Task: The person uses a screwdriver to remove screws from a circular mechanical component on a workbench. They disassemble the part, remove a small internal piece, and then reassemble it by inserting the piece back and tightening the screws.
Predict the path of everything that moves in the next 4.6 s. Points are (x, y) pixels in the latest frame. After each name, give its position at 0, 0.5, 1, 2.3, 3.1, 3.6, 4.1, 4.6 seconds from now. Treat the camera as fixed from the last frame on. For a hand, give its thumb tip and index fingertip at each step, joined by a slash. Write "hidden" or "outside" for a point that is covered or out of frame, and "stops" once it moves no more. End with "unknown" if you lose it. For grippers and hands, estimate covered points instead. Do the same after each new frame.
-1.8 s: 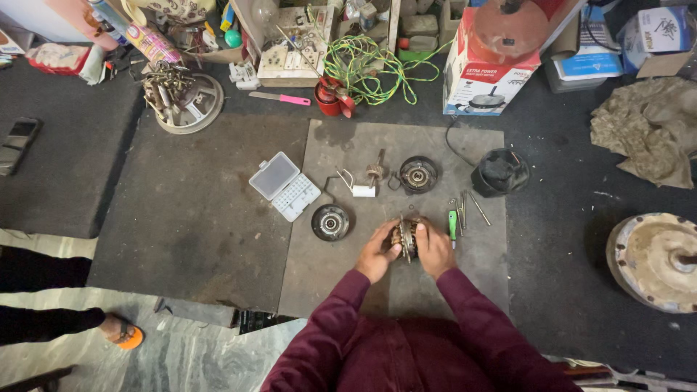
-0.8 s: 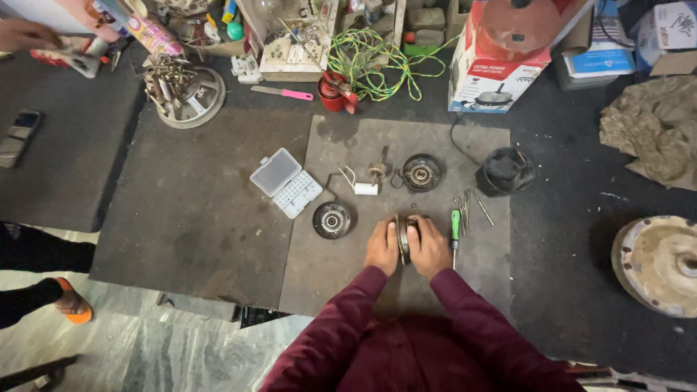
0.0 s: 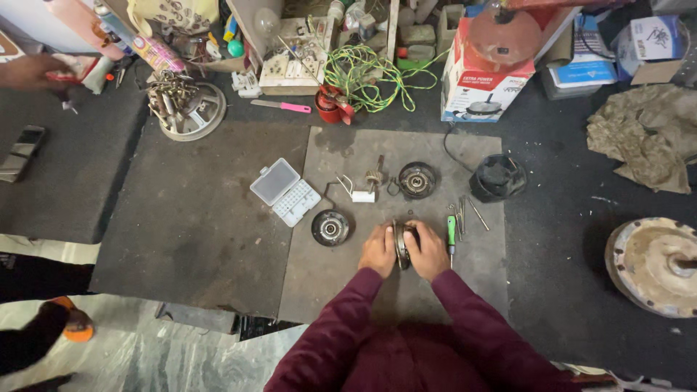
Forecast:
green-handled screwdriver: (452, 240) (452, 240) (452, 240) (452, 240) (450, 235) (456, 218) (439, 210) (429, 217)
left hand: (389, 228)/(392, 221) (390, 229)/(384, 219) (411, 243)/(381, 219) (415, 244)/(396, 217) (402, 238)/(377, 207) (399, 233)/(402, 217) (405, 265)/(403, 218) (408, 262)/(399, 220)
right hand: (407, 233)/(410, 223) (403, 231)/(402, 220) (407, 240)/(406, 227) (422, 227)/(417, 224) (444, 238)/(457, 221) (462, 212)/(458, 208) (436, 211)/(439, 201) (424, 221)/(429, 211)

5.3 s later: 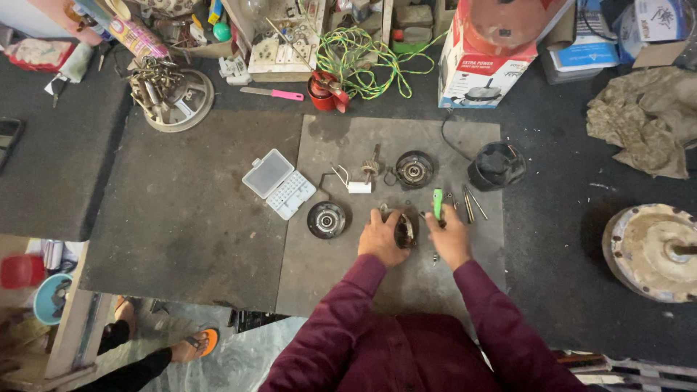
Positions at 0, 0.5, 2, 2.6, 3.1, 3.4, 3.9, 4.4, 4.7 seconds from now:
round metal motor stator with copper windings: (401, 230) (392, 228) (393, 218) stops
green-handled screwdriver: (439, 213) (419, 217) (447, 209) (439, 208) (442, 211) (439, 212) (431, 214) (412, 208) (393, 208)
left hand: (406, 252)/(398, 210) (406, 248)/(378, 203) (406, 231)/(385, 199) (393, 229)/(382, 196) (377, 220)/(378, 197) (378, 218)/(379, 198) stops
right hand: (428, 217)/(433, 208) (423, 236)/(428, 225) (419, 214)/(426, 208) (408, 219)/(415, 213) (410, 220)/(415, 216) (408, 218)/(412, 213) (402, 221)/(406, 217) (414, 217)/(409, 213) (393, 220)/(400, 215)

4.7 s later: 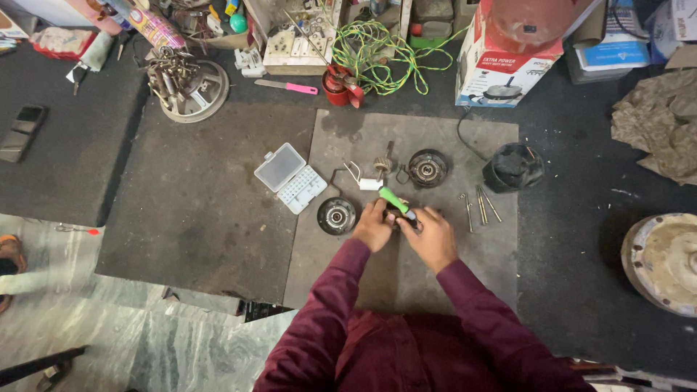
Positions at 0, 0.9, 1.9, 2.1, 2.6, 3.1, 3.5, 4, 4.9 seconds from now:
green-handled screwdriver: (403, 208) (453, 181) (412, 192) (401, 203) (411, 193) (396, 204) (399, 201) (405, 193) (393, 200)
right hand: (403, 220)/(410, 215) (438, 199)/(438, 190) (412, 209)/(408, 201) (399, 219)/(406, 211) (410, 209)/(416, 214) (398, 220)/(401, 208) (405, 214)/(413, 215) (406, 212)/(405, 215) (399, 215)/(404, 213)

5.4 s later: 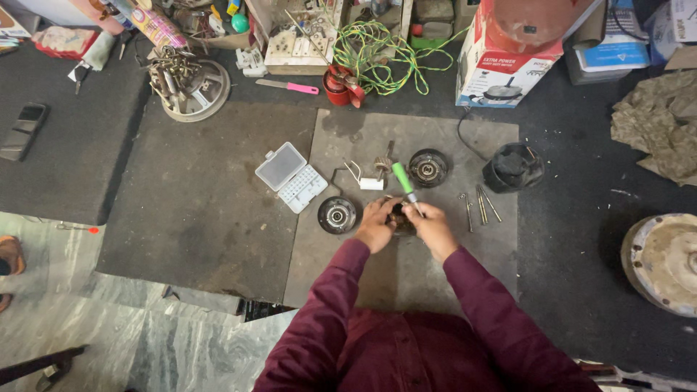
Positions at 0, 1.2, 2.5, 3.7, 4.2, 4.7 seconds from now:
round metal motor stator with copper windings: (401, 217) (398, 221) (356, 247) stops
green-handled screwdriver: (408, 189) (411, 195) (359, 231) (352, 225) (354, 222) (355, 219)
left hand: (393, 225)/(399, 198) (389, 233)/(396, 207) (358, 236)/(359, 226) (360, 229)/(363, 227) (357, 223)/(362, 224) (354, 221)/(359, 213)
right hand: (408, 209)/(403, 211) (420, 213)/(412, 223) (377, 210)/(374, 209) (360, 212)/(356, 200) (364, 204)/(363, 199) (367, 206)/(364, 205)

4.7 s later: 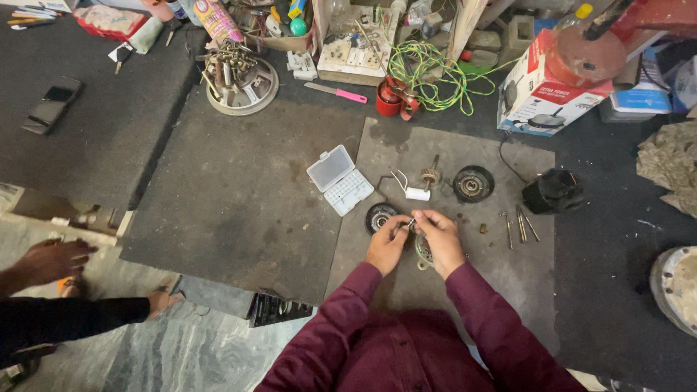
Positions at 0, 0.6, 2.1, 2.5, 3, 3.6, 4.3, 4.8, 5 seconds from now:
green-handled screwdriver: (405, 226) (406, 227) (400, 253) (443, 239) (458, 225) (448, 219) (450, 217) (451, 215) (445, 219)
left hand: (405, 228)/(409, 221) (405, 229)/(413, 227) (406, 221)/(411, 218) (406, 223)/(408, 229) (422, 249)/(411, 231) (432, 265)/(414, 224) (443, 266)/(414, 225) stops
right hand: (419, 214)/(413, 213) (427, 208)/(423, 215) (424, 224)/(417, 222) (464, 230)/(439, 227) (451, 229)/(448, 221) (442, 223)/(444, 211) (442, 220)/(446, 211) (442, 218)/(449, 211) (437, 221)/(447, 215)

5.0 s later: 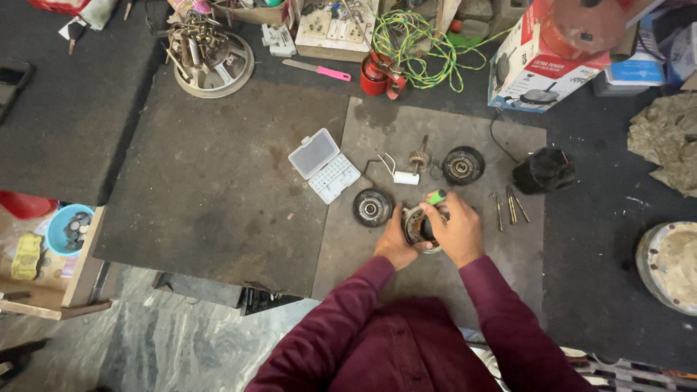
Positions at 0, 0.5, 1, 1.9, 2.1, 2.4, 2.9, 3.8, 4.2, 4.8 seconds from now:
round metal motor stator with copper windings: (423, 229) (424, 228) (422, 229) (424, 230) (422, 229) (427, 230) (436, 232) (436, 227) (437, 225) (434, 217)
green-handled screwdriver: (432, 201) (437, 199) (423, 208) (426, 204) (424, 205) (453, 195) (477, 195) (470, 197) stops
left hand: (430, 248)/(396, 203) (430, 249)/(399, 202) (428, 248)/(397, 202) (431, 249)/(400, 204) (430, 248)/(403, 204) (430, 247)/(410, 206) (444, 252)/(425, 202) (433, 254)/(425, 207) (432, 254)/(425, 207) (410, 236)/(427, 192)
right hand: (424, 205)/(434, 197) (428, 202)/(435, 194) (424, 216)/(430, 189) (422, 208)/(426, 196) (420, 211)/(423, 199) (443, 200)/(450, 190) (470, 200)/(481, 183) (462, 200)/(471, 189) (450, 203)/(462, 197) (461, 202)/(466, 191)

